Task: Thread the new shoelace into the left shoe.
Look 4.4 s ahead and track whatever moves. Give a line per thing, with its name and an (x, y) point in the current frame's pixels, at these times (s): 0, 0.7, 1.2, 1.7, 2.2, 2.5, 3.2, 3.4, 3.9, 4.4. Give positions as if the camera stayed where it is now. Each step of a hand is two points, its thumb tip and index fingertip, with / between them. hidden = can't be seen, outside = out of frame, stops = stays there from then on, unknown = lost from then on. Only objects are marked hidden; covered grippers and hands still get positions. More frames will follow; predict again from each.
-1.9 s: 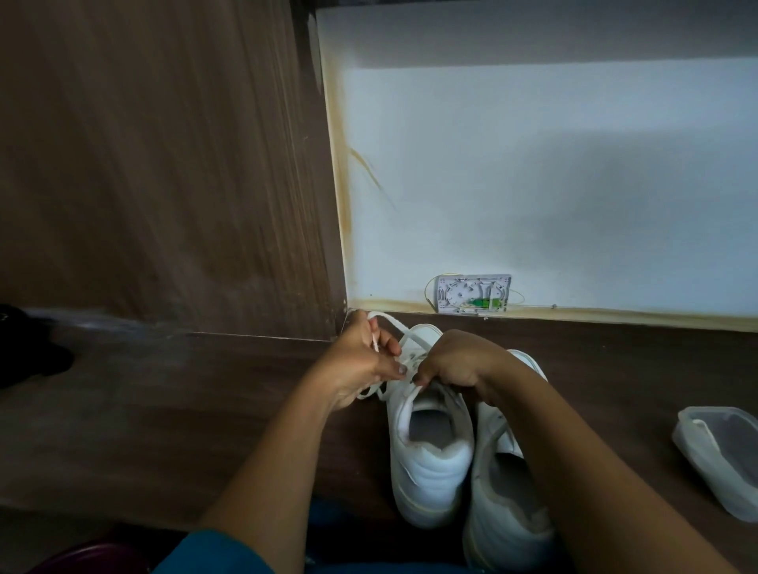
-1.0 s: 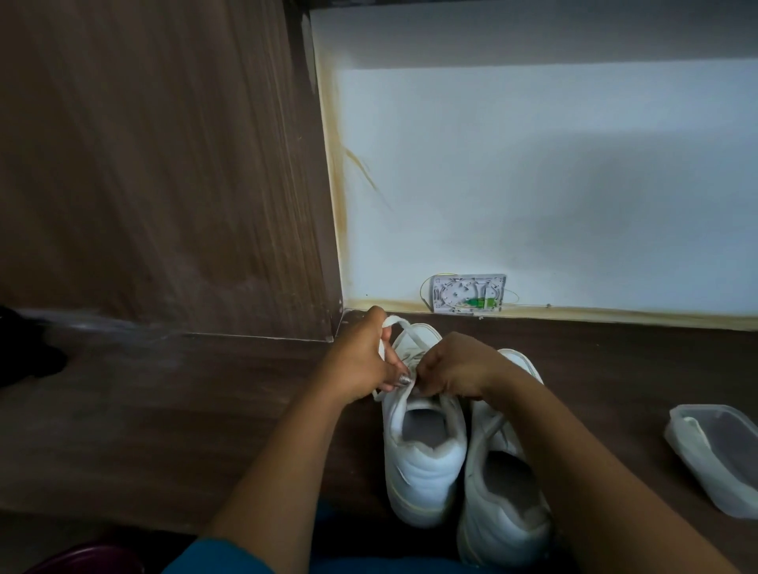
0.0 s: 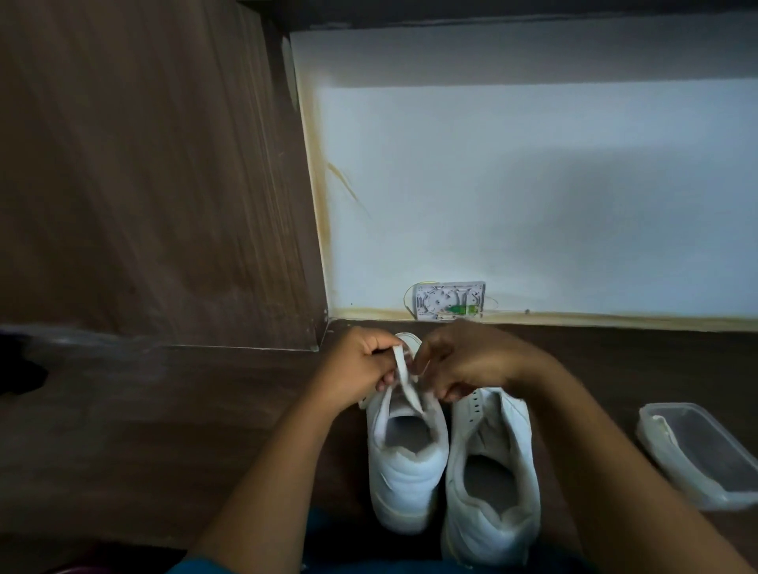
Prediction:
white shoelace: (405, 376) (432, 306) (391, 359) (387, 403) (373, 400) (379, 382) (389, 381) (390, 387) (399, 380) (408, 411)
left hand: (392, 358)/(409, 365) (409, 377)/(389, 387) (395, 301)/(401, 337) (388, 378)/(392, 381) (386, 330)/(397, 326) (378, 320)/(387, 326) (390, 300)/(397, 312) (389, 283)/(398, 289) (406, 325)/(401, 321) (410, 402)/(413, 405)
right hand: (428, 396)/(412, 384) (415, 316)/(422, 309) (395, 395)/(394, 396) (442, 410)/(411, 430) (399, 370)/(388, 355) (421, 314)/(432, 326) (400, 321)/(416, 308) (378, 342)/(388, 351) (436, 356)/(429, 362) (434, 379)/(431, 376)

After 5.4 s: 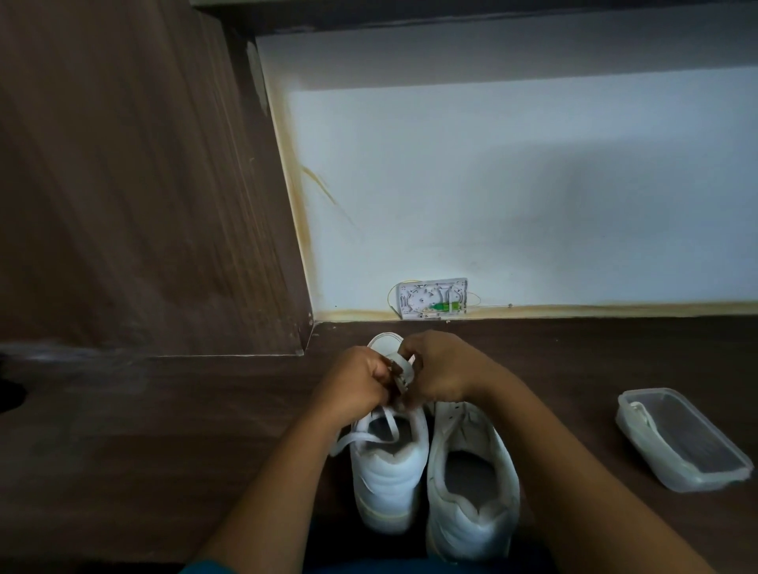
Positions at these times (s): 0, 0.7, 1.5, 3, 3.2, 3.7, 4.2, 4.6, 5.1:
white shoelace: (391, 412) (374, 377) (377, 379) (375, 441) (369, 433) (384, 423) (386, 421) (379, 398) (377, 406)
left hand: (383, 401)/(390, 398) (353, 309)/(351, 321) (381, 318)/(396, 326) (374, 409)/(383, 381) (372, 394)/(379, 374) (387, 381)/(393, 380) (388, 403)/(395, 386) (383, 351)/(388, 356) (377, 355)/(386, 362)
right hand: (401, 405)/(400, 377) (391, 387)/(379, 376) (404, 413)/(409, 366) (391, 388)/(379, 359) (401, 411)/(393, 386) (410, 378)/(393, 381) (416, 387)/(399, 390) (416, 357)/(404, 360) (401, 360)/(388, 363)

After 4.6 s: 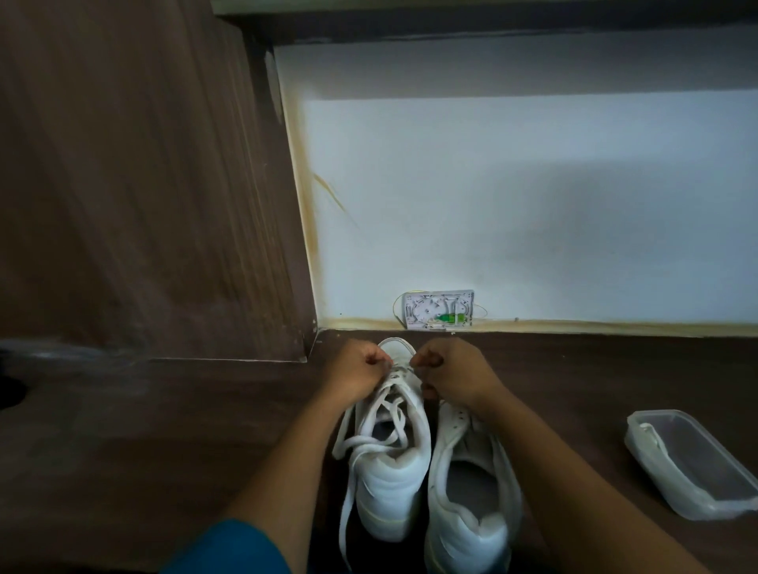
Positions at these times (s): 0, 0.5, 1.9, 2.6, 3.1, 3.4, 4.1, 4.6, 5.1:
white shoelace: (383, 409) (380, 417) (379, 416) (380, 413) (379, 412) (380, 411) (377, 417) (377, 432) (375, 433)
left hand: (388, 361)/(392, 366) (382, 365)/(391, 372) (376, 386)/(387, 383) (380, 373)/(384, 381) (377, 381)/(381, 383) (375, 395)/(375, 381) (387, 393)/(386, 388) (380, 403)/(387, 400) (387, 417)/(395, 416)
right hand: (421, 368)/(409, 371) (406, 371)/(393, 374) (400, 381)/(395, 381) (409, 375)/(396, 374) (408, 371)/(401, 373) (406, 383)/(402, 377) (395, 386)/(398, 381) (403, 411)/(386, 406) (404, 414)/(391, 420)

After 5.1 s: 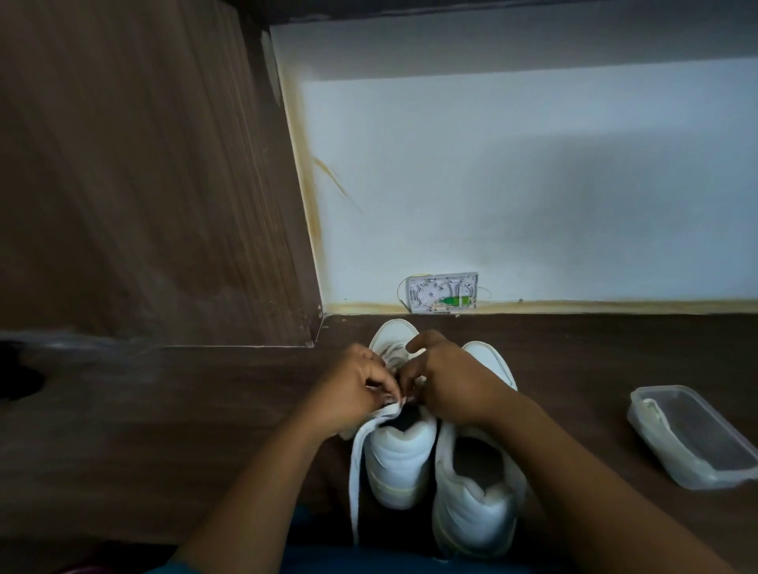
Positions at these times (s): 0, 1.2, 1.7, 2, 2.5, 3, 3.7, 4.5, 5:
white shoelace: (383, 413) (387, 392) (375, 355) (385, 291) (411, 143) (434, 66) (410, 77) (421, 391) (422, 404)
left hand: (394, 397)/(402, 396) (385, 378)/(398, 378) (393, 321)/(400, 331) (380, 267)/(404, 255) (390, 23)/(408, 10) outside outside (413, 315)/(414, 304) (414, 323)/(417, 312)
right hand: (411, 394)/(398, 401) (412, 373)/(410, 375) (400, 308)/(397, 300) (401, 224)/(394, 227) outside outside outside (416, 325)/(406, 312) (422, 314)/(421, 303)

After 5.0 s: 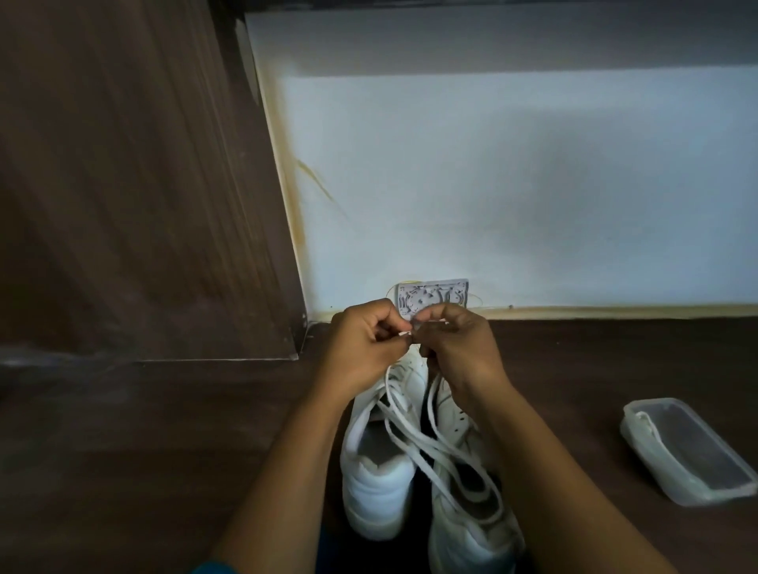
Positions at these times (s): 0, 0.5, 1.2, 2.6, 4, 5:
white shoelace: (417, 432) (409, 418) (425, 355) (397, 392) (380, 393) (389, 382)
left hand: (407, 342)/(411, 334) (385, 325)/(385, 323) (313, 297)/(310, 301) (381, 385)/(381, 387) (378, 384)/(383, 383) (389, 384)/(398, 381)
right hand: (415, 332)/(415, 322) (396, 330)/(392, 319) (482, 302)/(491, 301) (415, 358)/(417, 370) (390, 404)/(392, 392) (419, 353)/(410, 341)

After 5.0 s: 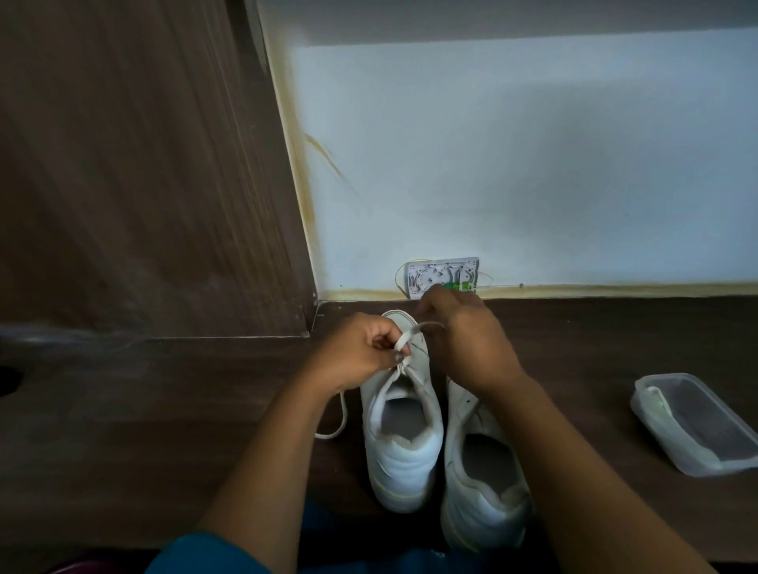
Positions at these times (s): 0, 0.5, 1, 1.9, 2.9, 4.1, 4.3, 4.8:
left hand: (401, 358)/(410, 355) (400, 346)/(393, 339) (384, 352)/(392, 334) (380, 358)/(403, 361) (400, 313)/(399, 336) (399, 345)/(396, 318) (407, 352)/(390, 340) (401, 344)/(399, 337)
right hand: (431, 328)/(422, 316) (403, 366)/(400, 357) (412, 373)/(421, 342) (439, 359)/(430, 364) (408, 328)/(409, 347) (402, 349)/(400, 332) (406, 329)/(405, 335) (411, 330)/(405, 325)

